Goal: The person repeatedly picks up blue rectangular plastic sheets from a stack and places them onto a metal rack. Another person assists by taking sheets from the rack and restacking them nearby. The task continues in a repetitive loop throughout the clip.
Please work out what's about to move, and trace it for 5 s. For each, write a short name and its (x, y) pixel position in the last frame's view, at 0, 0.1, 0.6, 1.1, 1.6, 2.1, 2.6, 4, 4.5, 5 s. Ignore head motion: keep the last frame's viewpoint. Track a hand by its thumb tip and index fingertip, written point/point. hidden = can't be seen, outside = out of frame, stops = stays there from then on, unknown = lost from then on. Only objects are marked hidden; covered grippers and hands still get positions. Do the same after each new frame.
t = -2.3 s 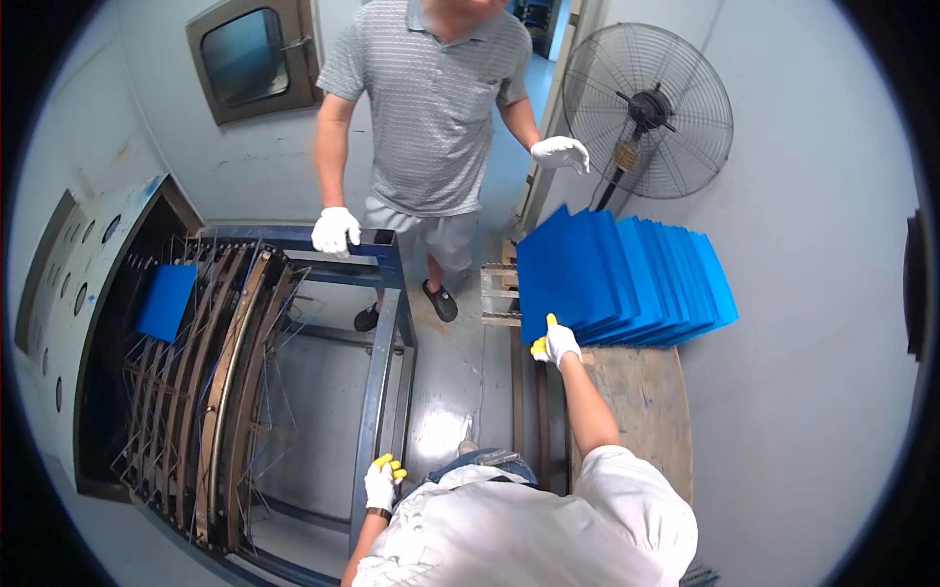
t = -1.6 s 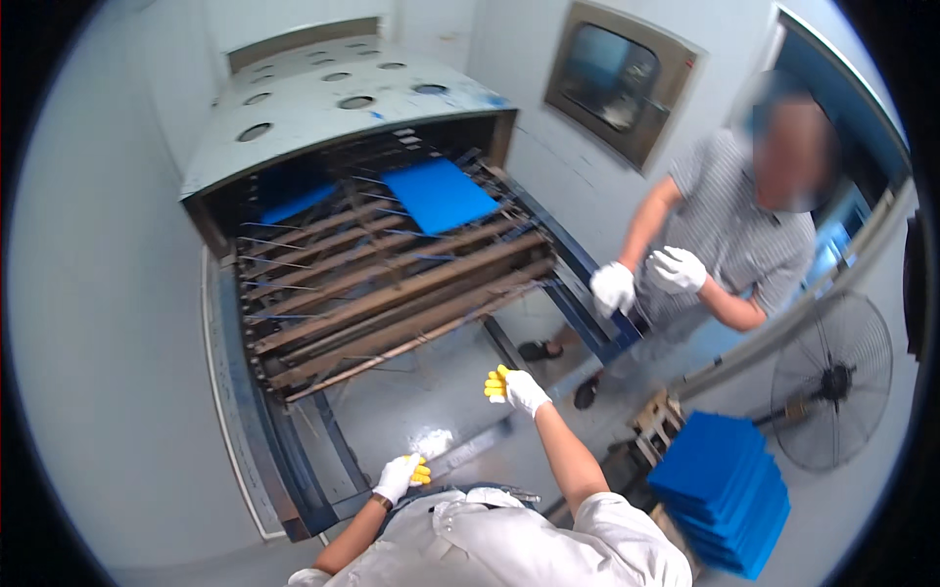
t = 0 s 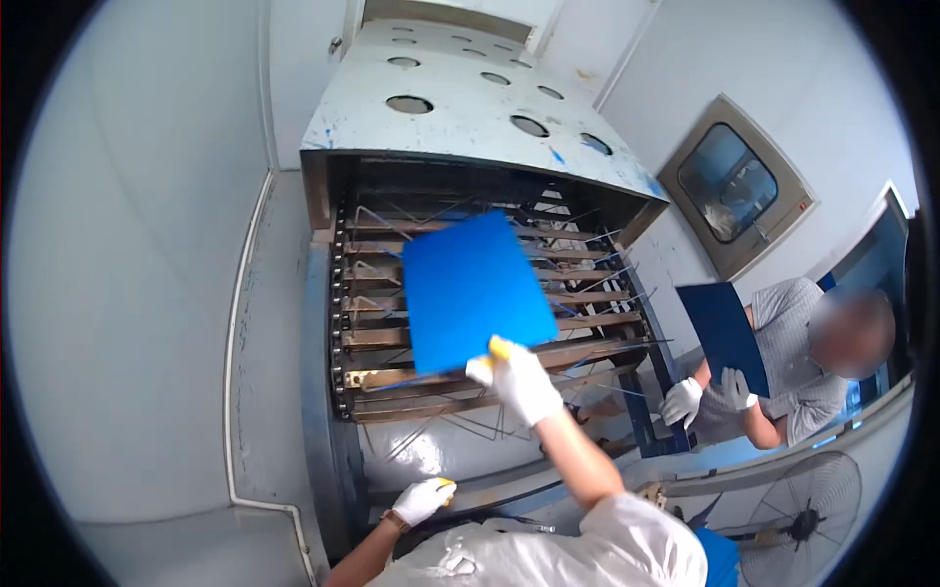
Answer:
blue plastic sheet: (473, 292) (496, 329) (595, 486) (677, 527) (670, 527) (685, 532) (703, 548) (703, 559) stops
left hand: (453, 491)/(450, 490) (452, 492)/(450, 492) (534, 413)/(558, 418) (613, 458)/(618, 466) (539, 516)/(543, 524) (520, 506)/(525, 514) (516, 501)/(522, 510) (512, 503)/(520, 511) stops
right hand: (499, 320)/(490, 321) (510, 377)/(499, 369) (611, 522)/(611, 502) (630, 568)/(638, 553) (622, 555)/(619, 552) (633, 557)/(624, 556) (657, 563)/(658, 564) (664, 567)/(651, 568) (567, 569)/(565, 570) (602, 522)/(594, 521)

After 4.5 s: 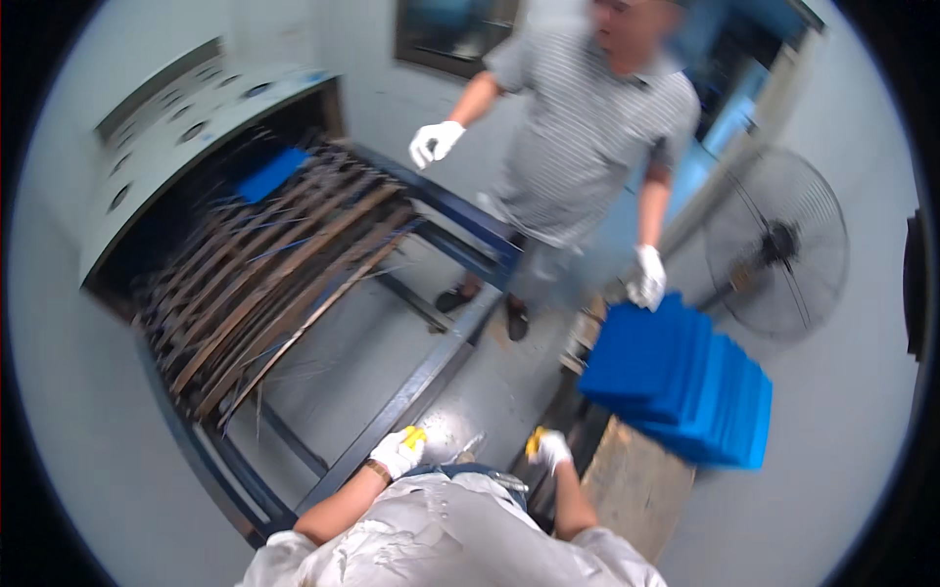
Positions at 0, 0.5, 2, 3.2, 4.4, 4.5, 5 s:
blue plastic sheet: hidden hidden (172, 245) (172, 245) (150, 218) (161, 207) (290, 341)
left hand: (402, 429)/(411, 427) (394, 431)/(399, 427) (396, 432)/(403, 432) (320, 438)/(327, 435) (258, 406)/(266, 397) (231, 388)/(244, 379) (278, 306)/(298, 286)
right hand: (534, 440)/(533, 442) (496, 382)/(488, 386) (772, 529)/(679, 581) (263, 378)/(237, 407) (187, 227)/(189, 217) (207, 224)/(209, 224) (396, 376)/(380, 354)

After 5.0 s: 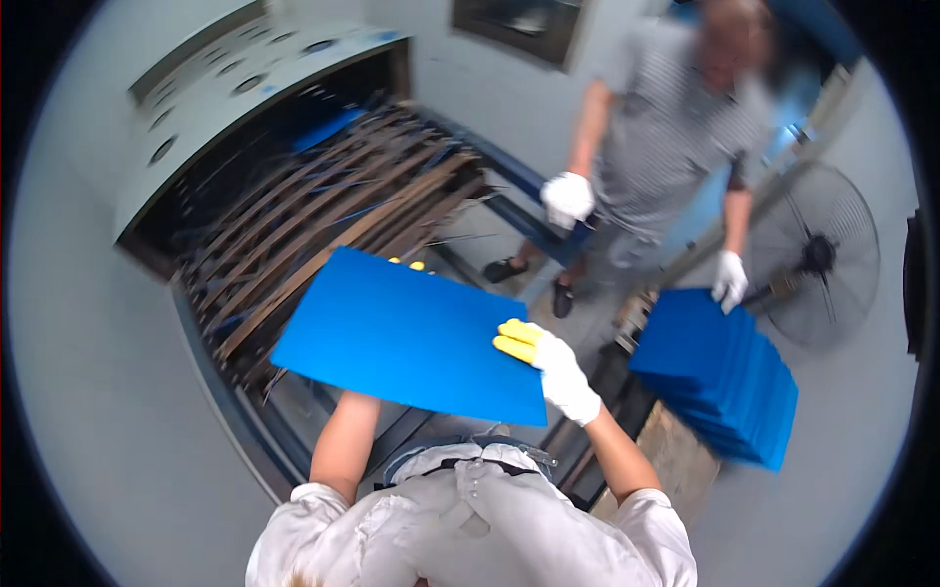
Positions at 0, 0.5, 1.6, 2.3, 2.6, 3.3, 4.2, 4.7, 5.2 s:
blue plastic sheet: (411, 336) (638, 315) (677, 305) (669, 314) (684, 324) (688, 331) hidden hidden hidden
left hand: (382, 295)/(401, 271) (499, 324)/(514, 330) (466, 383)/(475, 389) (495, 376)/(503, 382) (622, 349)/(620, 334) (627, 389)/(633, 371) (494, 410)/(497, 402) (501, 418)/(505, 415) (548, 399)/(549, 392)
right hand: (519, 366)/(500, 344) (629, 370)/(622, 370) (672, 339)/(676, 333) (646, 349)/(640, 355) (639, 356)/(632, 361) outside outside outside outside/(664, 586)

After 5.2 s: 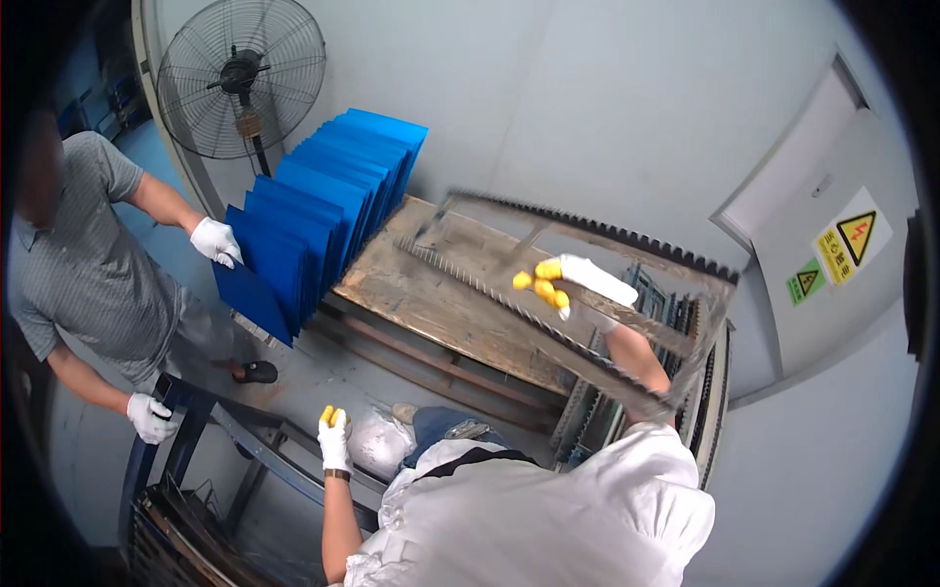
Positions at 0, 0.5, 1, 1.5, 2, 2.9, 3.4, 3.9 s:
slotted metal rack: (566, 293) (420, 303) (389, 310) (397, 326) stops
left hand: (335, 415)/(331, 410) (316, 413)/(329, 413) (336, 383)/(345, 392) (354, 422)/(356, 420) (356, 507)/(360, 499) (374, 577)/(374, 567) outside/(399, 573) (373, 584)/(374, 574)
right hand: (546, 269)/(530, 280) (423, 280)/(417, 313) (461, 307)/(466, 308) (400, 280)/(404, 303) (292, 448)/(304, 461) (225, 562)/(239, 573) unknown

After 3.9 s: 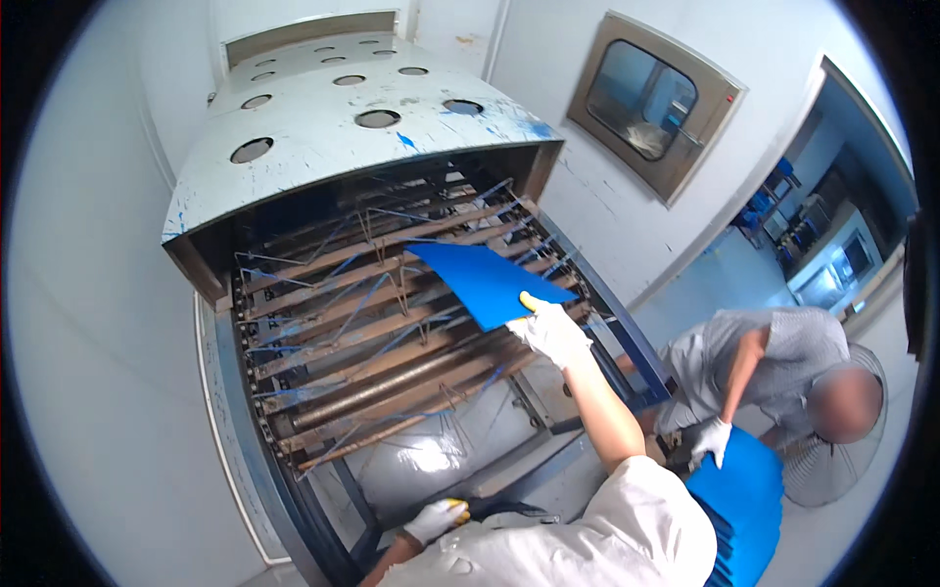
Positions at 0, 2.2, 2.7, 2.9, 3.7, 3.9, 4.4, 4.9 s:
slotted metal rack: (640, 584) (640, 584) (640, 584) (640, 584) (664, 552) (677, 534) (689, 516) (691, 516)
blue plastic sheet: (489, 283) outside (763, 563) stops
left hand: (462, 507)/(466, 509) (585, 537)/(573, 544) (574, 528)/(559, 535) (550, 523)/(537, 531) (510, 499)/(506, 507) (526, 499)/(523, 506) (525, 516)/(525, 516) (508, 511)/(512, 508)
right hand: (516, 307)/(510, 298) outside outside outside (652, 565)/(647, 566) (663, 550)/(660, 551) (683, 533)/(683, 537) (638, 501)/(631, 496)

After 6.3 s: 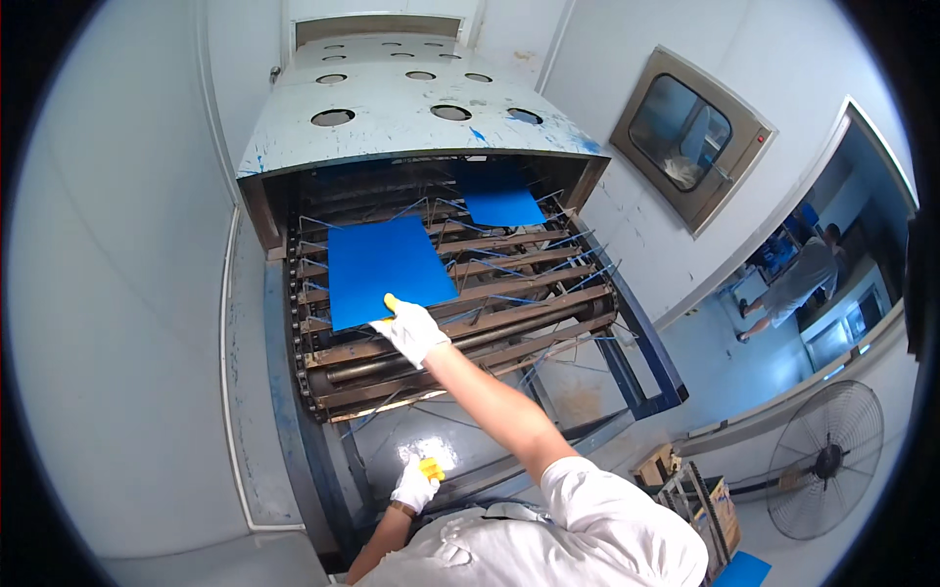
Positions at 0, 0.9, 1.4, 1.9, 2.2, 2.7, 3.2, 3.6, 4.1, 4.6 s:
blue plastic sheet: (385, 270) (684, 483) (756, 549) (755, 575) stops
blue plastic sheet: (498, 195) (498, 195) (498, 195) (498, 195) (498, 195) (498, 195) (498, 195) (498, 195) (498, 195) (527, 271)
left hand: (414, 455)/(433, 462) (650, 415)/(671, 424) (630, 492)/(632, 502) (658, 500)/(654, 503) (748, 501)/(759, 481) (766, 570)/(780, 567) (757, 570)/(769, 566) (759, 538)/(769, 528) (615, 515)/(624, 493) (472, 456)/(491, 457)
right hand: (388, 313)/(392, 302) (696, 515)/(698, 500) (716, 579)/(712, 581) outside outside outside (681, 584)/(681, 579) (691, 519)/(687, 519) (633, 414)/(623, 412) (566, 310)/(551, 308)

